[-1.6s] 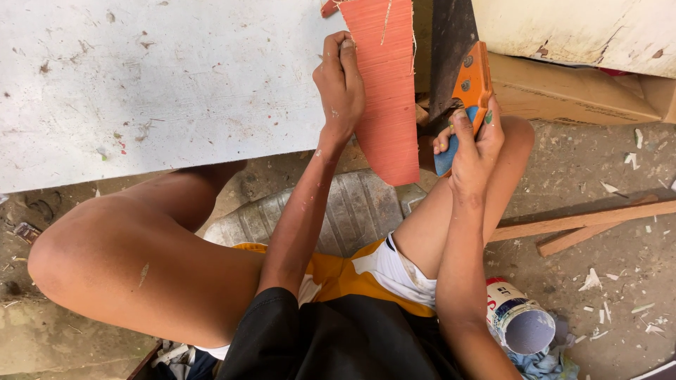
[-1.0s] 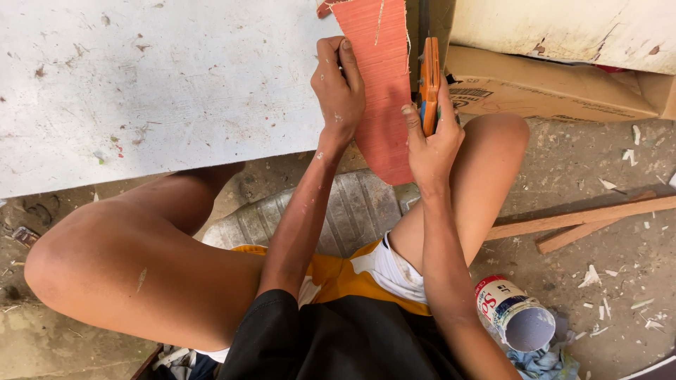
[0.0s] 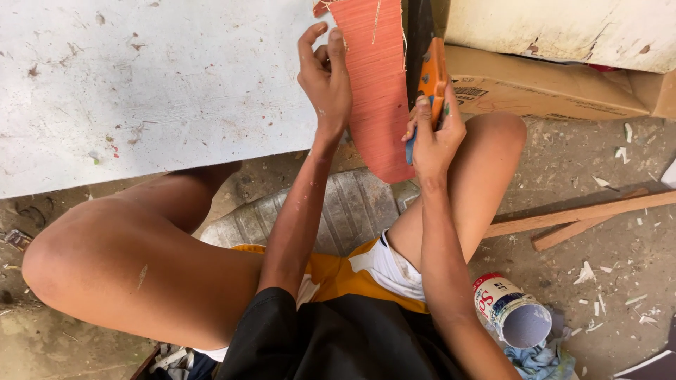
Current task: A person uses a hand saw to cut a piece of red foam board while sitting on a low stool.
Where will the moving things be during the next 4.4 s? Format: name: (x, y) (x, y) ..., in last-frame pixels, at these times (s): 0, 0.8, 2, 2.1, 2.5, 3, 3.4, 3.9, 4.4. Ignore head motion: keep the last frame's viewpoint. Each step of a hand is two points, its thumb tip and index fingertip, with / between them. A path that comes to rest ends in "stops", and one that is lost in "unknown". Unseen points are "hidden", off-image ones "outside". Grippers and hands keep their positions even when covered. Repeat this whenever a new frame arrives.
hand saw with orange and blue handle: (431, 65) (523, 70) (468, 59) (469, 61) (473, 63) (473, 64) (456, 64) (482, 66) (465, 63)
large curved red board: (377, 82) (367, 28) (372, 42) (373, 44) (375, 46) (377, 48) (367, 46) (373, 56) (377, 70)
left hand: (334, 37)/(330, 28) (295, 56)/(278, 68) (302, 80)/(298, 75) (303, 83)/(303, 72) (302, 85)/(311, 67) (305, 81)/(312, 67) (304, 79)/(304, 73) (309, 106)/(310, 108) (362, 109)/(357, 73)
right hand: (425, 98)/(438, 76) (508, 108)/(539, 91) (463, 110)/(491, 85) (463, 111)/(490, 86) (464, 112)/(493, 87) (462, 114)/(493, 89) (454, 114)/(483, 87) (482, 112)/(506, 92) (464, 114)/(489, 89)

